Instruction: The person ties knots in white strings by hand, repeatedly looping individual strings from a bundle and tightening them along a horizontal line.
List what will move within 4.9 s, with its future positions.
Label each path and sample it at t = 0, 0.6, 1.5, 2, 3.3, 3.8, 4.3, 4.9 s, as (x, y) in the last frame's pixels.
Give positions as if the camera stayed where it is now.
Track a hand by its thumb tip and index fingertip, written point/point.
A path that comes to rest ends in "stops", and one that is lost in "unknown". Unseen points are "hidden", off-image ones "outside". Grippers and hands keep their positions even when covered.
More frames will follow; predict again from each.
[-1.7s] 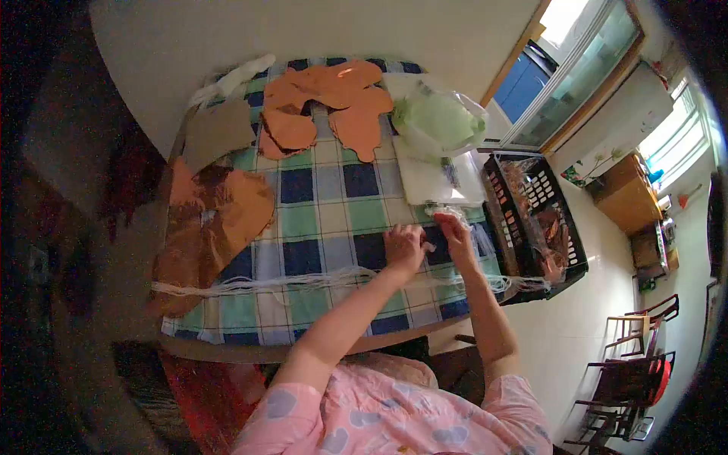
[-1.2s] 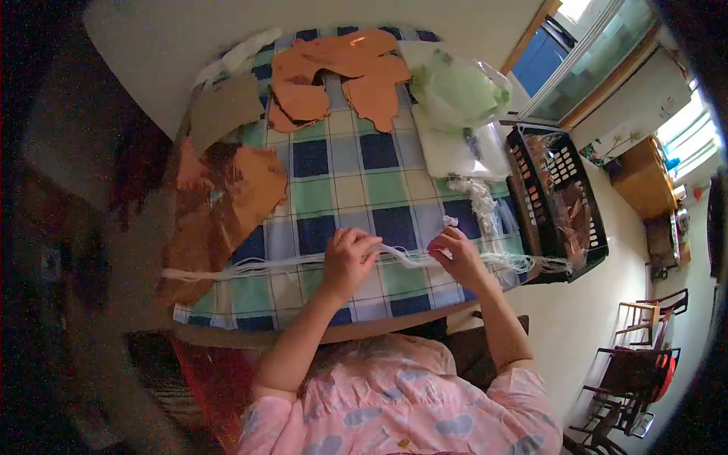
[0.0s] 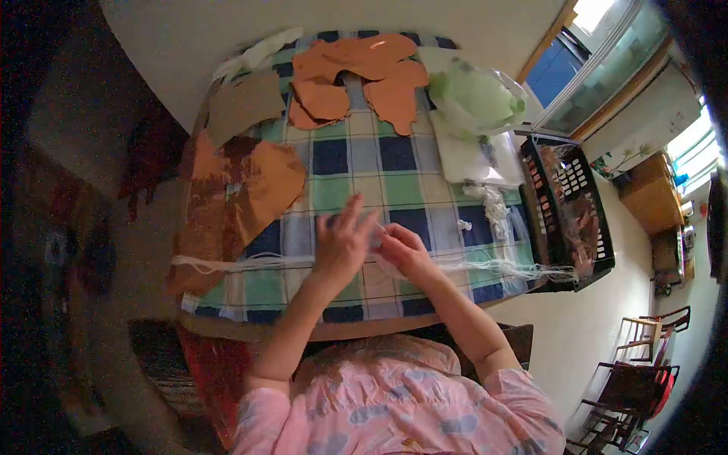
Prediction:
single white string: (379, 230) (372, 229) (365, 230) (361, 232) (363, 261) (364, 254) (370, 269) (375, 284)
left hand: (368, 234)/(376, 216) (376, 249)/(376, 237) (366, 240)/(363, 236) (358, 244)/(365, 241) (362, 273)/(368, 263) (362, 261)/(368, 256) (368, 270)/(368, 274) (369, 279)/(384, 286)
right hand: (385, 234)/(379, 236) (383, 241)/(378, 250) (379, 244)/(375, 252) (374, 248)/(371, 252) (378, 263)/(374, 258) (403, 260)/(397, 252) (382, 279)/(380, 273) (398, 288)/(395, 281)

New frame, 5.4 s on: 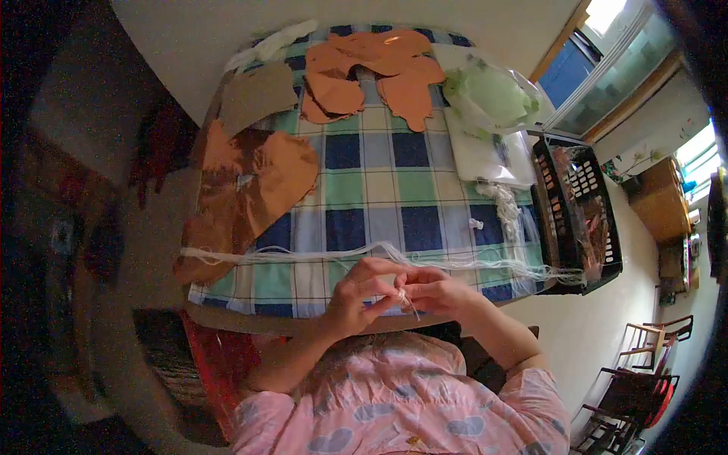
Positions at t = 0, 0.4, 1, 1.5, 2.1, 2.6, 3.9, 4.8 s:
single white string: (404, 296) (393, 279) (402, 279) (393, 265) (422, 259) (419, 270) (426, 261) (442, 229)
left hand: (399, 290)/(397, 287) (387, 282)/(385, 279) (393, 289)/(391, 284) (386, 268)/(383, 262) (411, 262)/(420, 265) (411, 273)/(416, 271) (423, 257)/(419, 254) (432, 241)/(430, 239)
right hand: (404, 287)/(399, 287) (403, 286)/(402, 282) (402, 271)/(402, 266) (402, 273)/(405, 272) (432, 263)/(430, 258) (426, 270)/(427, 263) (432, 262)/(436, 259) (449, 236)/(451, 229)

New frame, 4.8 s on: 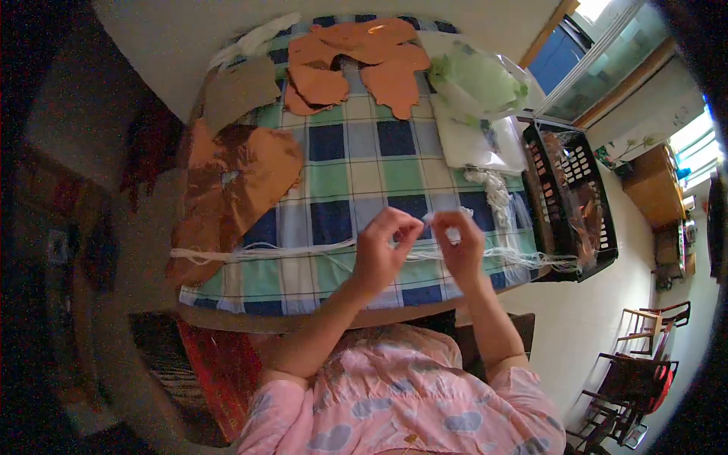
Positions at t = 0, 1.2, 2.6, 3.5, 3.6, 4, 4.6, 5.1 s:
single white string: (429, 218) (466, 199) stops
single white string: hidden (358, 212) (394, 235) (383, 235) (393, 239) (376, 217) (367, 223) (369, 252)
left hand: (419, 231)/(416, 229) (334, 202)/(338, 193) (391, 237)/(397, 234) (379, 236)/(377, 237) (381, 236)/(385, 242) (375, 220)/(378, 223) (358, 226)/(370, 226) (352, 247)/(356, 244)
right hand: (436, 226)/(438, 218) (389, 225)/(382, 231) (391, 226)/(383, 230) (389, 232)/(385, 237) (384, 236)/(382, 240) (382, 237)/(379, 239) (380, 247)/(377, 244) (367, 250)/(365, 244)

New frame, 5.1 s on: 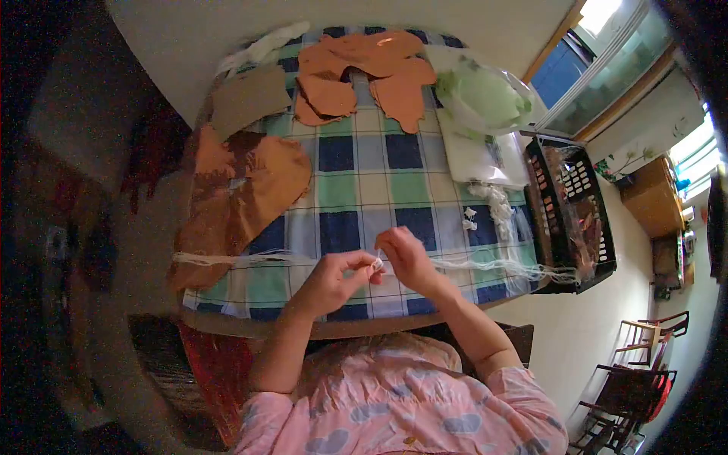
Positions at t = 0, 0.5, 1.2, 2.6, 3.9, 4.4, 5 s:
single white string: (378, 262) (365, 251) (374, 232) (384, 255) (384, 260) stops
left hand: (362, 256)/(366, 254) (358, 254)/(363, 244) (373, 254)/(376, 236) (378, 255)/(385, 260) (382, 260)/(379, 257) (386, 269)/(385, 271) (381, 263)/(383, 269)
right hand: (376, 259)/(374, 254) (376, 264)/(374, 259) (390, 261)/(385, 260) (394, 269)/(391, 259) (383, 278)/(390, 270) (391, 278)/(396, 267) (395, 275)/(398, 261)

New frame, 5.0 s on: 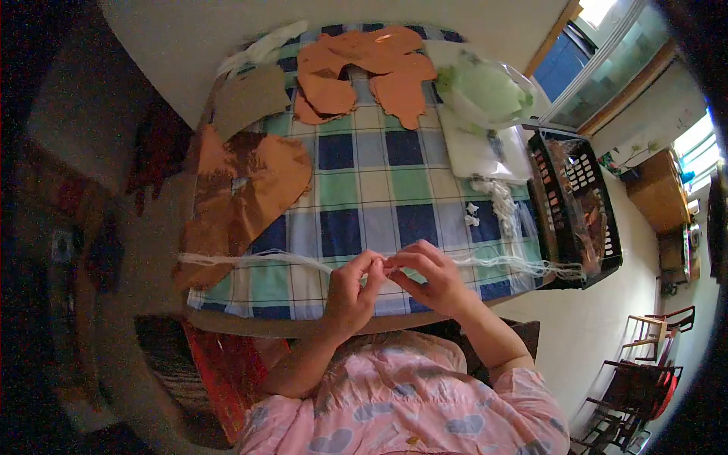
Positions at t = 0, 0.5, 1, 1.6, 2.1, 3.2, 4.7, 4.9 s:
single white string: (383, 264) (389, 269) (386, 261) (406, 293) (395, 280) (394, 275) (389, 267) (400, 270)
left hand: (380, 262)/(382, 268) (385, 266)/(379, 260) (358, 242)/(364, 241) (397, 290)/(399, 287) (391, 290)/(391, 286) (389, 282)/(381, 276) (386, 269)/(382, 265) (396, 282)/(394, 277)
right hand: (394, 274)/(396, 260) (398, 275)/(396, 266) (408, 273)/(410, 267) (405, 283)/(394, 284) (402, 273)/(400, 268) (394, 287)/(392, 282) (392, 293)/(388, 282) (408, 271)/(405, 265)

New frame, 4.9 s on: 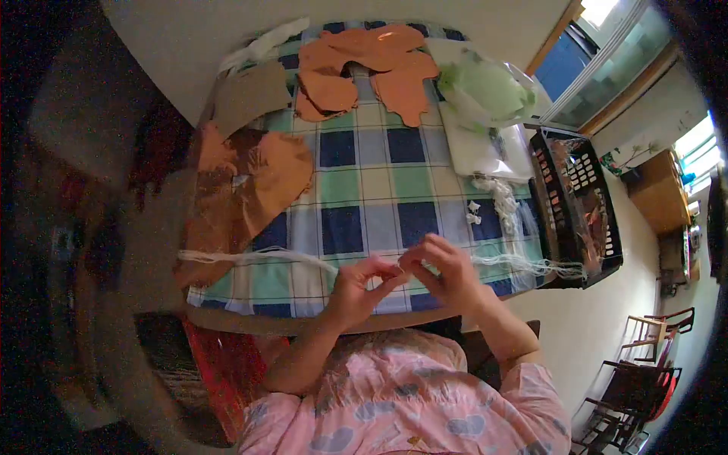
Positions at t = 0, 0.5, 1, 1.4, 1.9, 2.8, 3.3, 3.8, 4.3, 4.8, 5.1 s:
single white string: (402, 267) (390, 256) (404, 266) (401, 274) (401, 244) (480, 193) stops
left hand: (398, 279)/(395, 274) (384, 266)/(378, 259) (391, 274)/(388, 268) (396, 283)/(397, 276) (396, 263)/(399, 253) (381, 258)/(384, 254) (386, 257)/(386, 256) (408, 249)/(419, 236) (384, 248)/(394, 226) (322, 265)/(320, 262) (343, 255)/(345, 230)
right hand: (410, 268)/(407, 263) (411, 267)/(408, 260) (392, 275)/(394, 267) (407, 272)/(410, 268) (409, 250)/(406, 252) (492, 199)/(491, 197) (438, 242)/(435, 236) (383, 243)/(374, 226) (392, 231)/(379, 228) (477, 195)/(469, 206) (433, 206)/(433, 190)

